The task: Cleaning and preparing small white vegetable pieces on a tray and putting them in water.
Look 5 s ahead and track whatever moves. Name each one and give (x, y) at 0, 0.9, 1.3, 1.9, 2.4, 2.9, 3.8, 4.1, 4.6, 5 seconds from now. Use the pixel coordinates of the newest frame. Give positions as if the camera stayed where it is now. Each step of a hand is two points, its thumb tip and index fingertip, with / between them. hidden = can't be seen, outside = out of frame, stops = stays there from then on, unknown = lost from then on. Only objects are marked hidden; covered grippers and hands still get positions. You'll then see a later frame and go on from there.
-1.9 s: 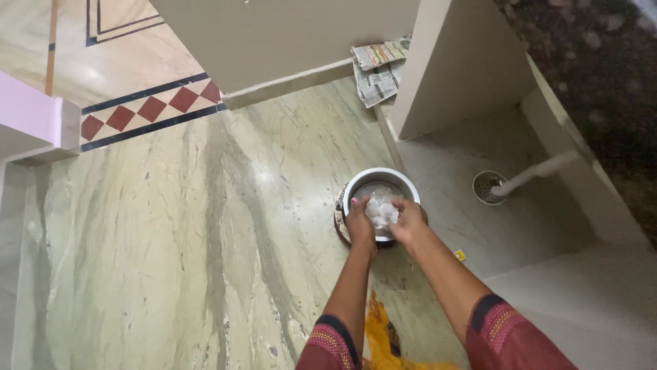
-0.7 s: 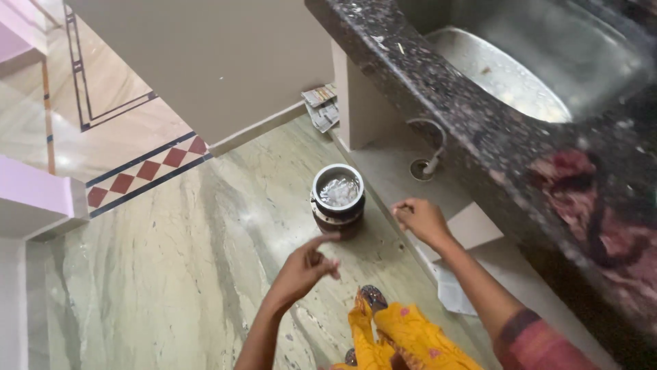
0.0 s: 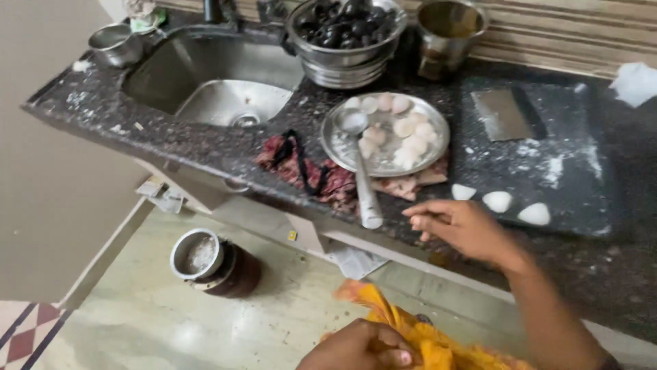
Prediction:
metal bench scraper with dark handle: (507, 114) (501, 124) (588, 101) (607, 132) (596, 129) (570, 117) (582, 126) (570, 125) (529, 114) (567, 111)
white shell-shaped piece: (463, 192) (495, 168) (519, 152) (532, 153) (536, 155) (534, 154) (524, 153) (522, 157) (517, 157) (512, 156)
left hand: (401, 354)/(406, 348) (490, 181)/(492, 169) (517, 162)/(514, 152) (529, 162)/(527, 151) (523, 162)/(530, 153) (524, 159)/(527, 151) (517, 160)/(519, 150) (518, 160)/(518, 153) (515, 161)/(514, 153) (506, 164)/(510, 152)
right hand: (421, 223)/(411, 215) (501, 140)/(528, 124) (591, 114)/(601, 99) (591, 152)/(599, 137) (570, 154)/(590, 140) (549, 145)/(562, 125) (558, 150)/(573, 133) (549, 150)/(562, 134) (522, 140)/(531, 123) (545, 137)/(562, 122)

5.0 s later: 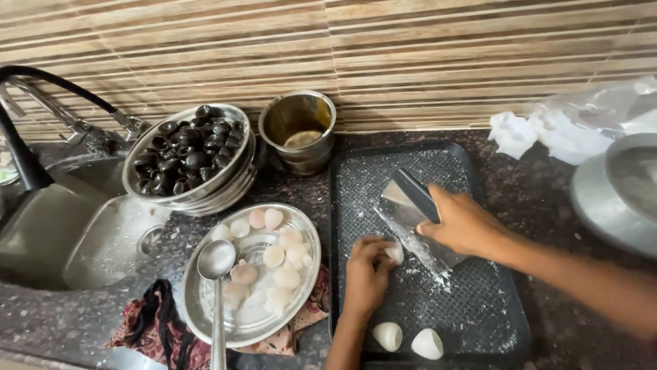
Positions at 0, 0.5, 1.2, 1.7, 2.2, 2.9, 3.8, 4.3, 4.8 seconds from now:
metal bench scraper with dark handle: (416, 219) (397, 224) (374, 217) (379, 185) (470, 214) (455, 243) (447, 228) (442, 218) (428, 203)
white shell-shaped piece: (394, 252) (392, 250) (399, 251) (405, 252) (403, 231) hidden hidden hidden hidden
white shell-shaped piece: (427, 344) (427, 344) (427, 344) (427, 344) (427, 344) (425, 325) (407, 227) (406, 226) (399, 221)
left hand: (392, 260)/(392, 246) (390, 252)/(389, 243) (402, 258)/(399, 254) (409, 262)/(397, 251) (416, 253)/(391, 214) (430, 351)/(434, 314) (405, 232)/(406, 217) (401, 227)/(406, 213) (399, 225)/(398, 209)
right hand: (419, 229)/(435, 202) (413, 244)/(421, 220) (391, 229)/(393, 210) (387, 195)/(395, 173) (472, 225)/(490, 202) (459, 258)/(480, 230) (445, 235)/(463, 206) (440, 222)/(452, 202) (426, 212)/(440, 188)

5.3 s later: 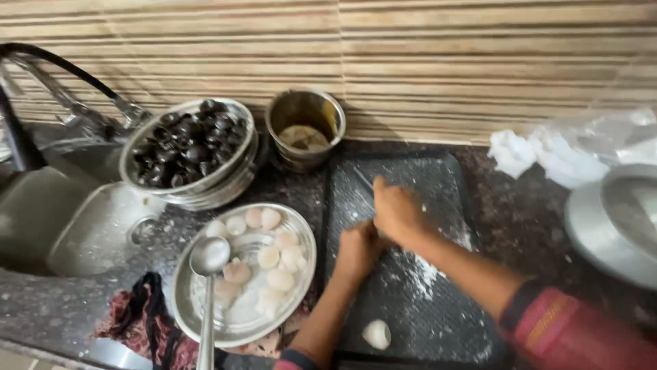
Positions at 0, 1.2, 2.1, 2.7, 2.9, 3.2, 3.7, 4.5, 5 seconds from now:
metal bench scraper with dark handle: (366, 187) (523, 272) (472, 259) (517, 259) (520, 269) (492, 256) (528, 334) (479, 206) (422, 225)
pile of chopped white pieces: hidden (452, 275) (448, 277) (417, 308) (417, 308) (417, 308) (417, 308) (417, 308) (418, 276)
left hand: (394, 243)/(378, 234) (383, 247)/(359, 226) (422, 252)/(423, 233) (399, 244)/(404, 223) (399, 245)/(405, 225) (402, 244)/(406, 225) (389, 240)/(391, 221) (376, 256)/(379, 236) (395, 261)/(368, 240)
right hand: (384, 211)/(386, 187) (538, 271)/(536, 255) (481, 263)/(503, 236) (525, 259)/(547, 228) (528, 272)/(561, 236) (498, 259)/(526, 233) (531, 338)/(563, 322) (479, 209)/(493, 181) (424, 226)/(427, 188)

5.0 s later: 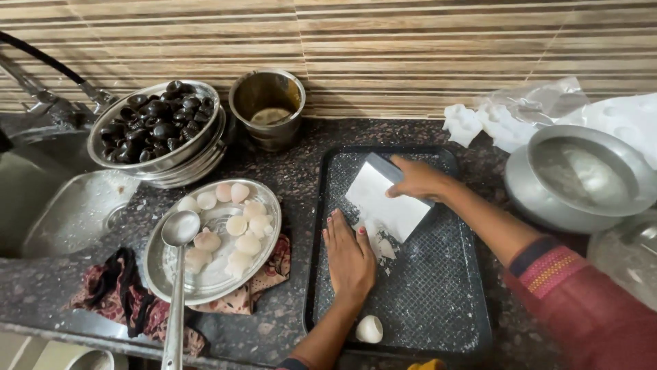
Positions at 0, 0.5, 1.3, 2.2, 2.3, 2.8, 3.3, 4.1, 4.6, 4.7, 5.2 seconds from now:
metal bench scraper with dark handle: (388, 197) (444, 228) (383, 241) (392, 238) (393, 244) (371, 227) (394, 219) (434, 255) hidden hidden hidden
pile of chopped white pieces: (377, 236) (376, 243) hidden (374, 236) (375, 241) (359, 245) (351, 242) (333, 271) outside outside outside
left hand: (359, 228)/(335, 211) (345, 217)/(344, 202) (365, 221)/(367, 210) (329, 209)/(352, 199) (334, 216)/(356, 208) (346, 220)/(356, 214) (335, 223)/(348, 203) (299, 255)/(317, 233) outside outside outside
right hand: (389, 197)/(392, 162) (443, 229)/(460, 197) (386, 239)/(399, 226) (399, 234)/(402, 223) (399, 238)/(403, 225) (364, 224)/(381, 195) (403, 214)/(409, 184) (356, 240)/(336, 230) outside/(111, 361) outside outside

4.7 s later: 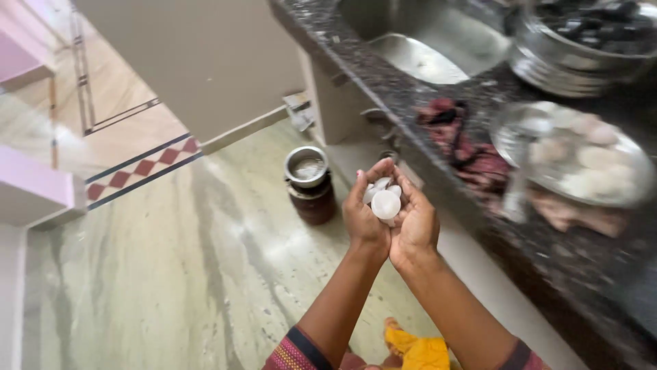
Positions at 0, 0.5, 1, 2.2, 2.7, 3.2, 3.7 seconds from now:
pile of chopped white pieces: (384, 200) (301, 183) (307, 172) (306, 165) stops
left hand: (360, 173)/(386, 163) (285, 170)/(297, 164) (292, 165)/(302, 162) (284, 143)/(295, 151) (289, 134)/(305, 142) (275, 113)/(287, 117) (306, 251)/(320, 251)
right hand: (410, 180)/(394, 166) (310, 172)/(300, 168) (309, 161)/(304, 161) (304, 143)/(302, 143) (303, 142)/(300, 140) (305, 145)/(310, 137) (366, 162)/(378, 142)

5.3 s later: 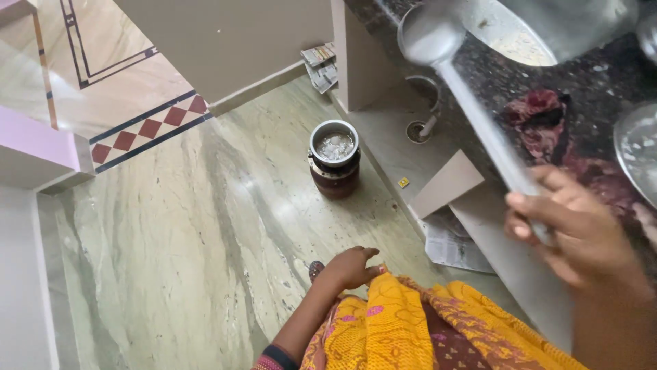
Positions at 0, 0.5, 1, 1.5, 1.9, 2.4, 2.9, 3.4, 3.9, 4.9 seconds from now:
long steel ladle: (477, 118) (351, 122) (335, 124) (341, 131) (329, 126) (341, 130) (325, 129) (334, 135) (337, 141) (336, 133)
left hand: (382, 271)/(375, 251) (333, 240)/(346, 205) unknown
right hand: (518, 195)/(518, 180) (368, 148)/(376, 139) (354, 141)/(351, 137) (358, 154)/(360, 156) (348, 141)/(347, 142) (358, 150)/(361, 150) (346, 148)/(337, 140) (349, 149)/(348, 151) (350, 149)/(354, 150) (354, 150)/(356, 152)

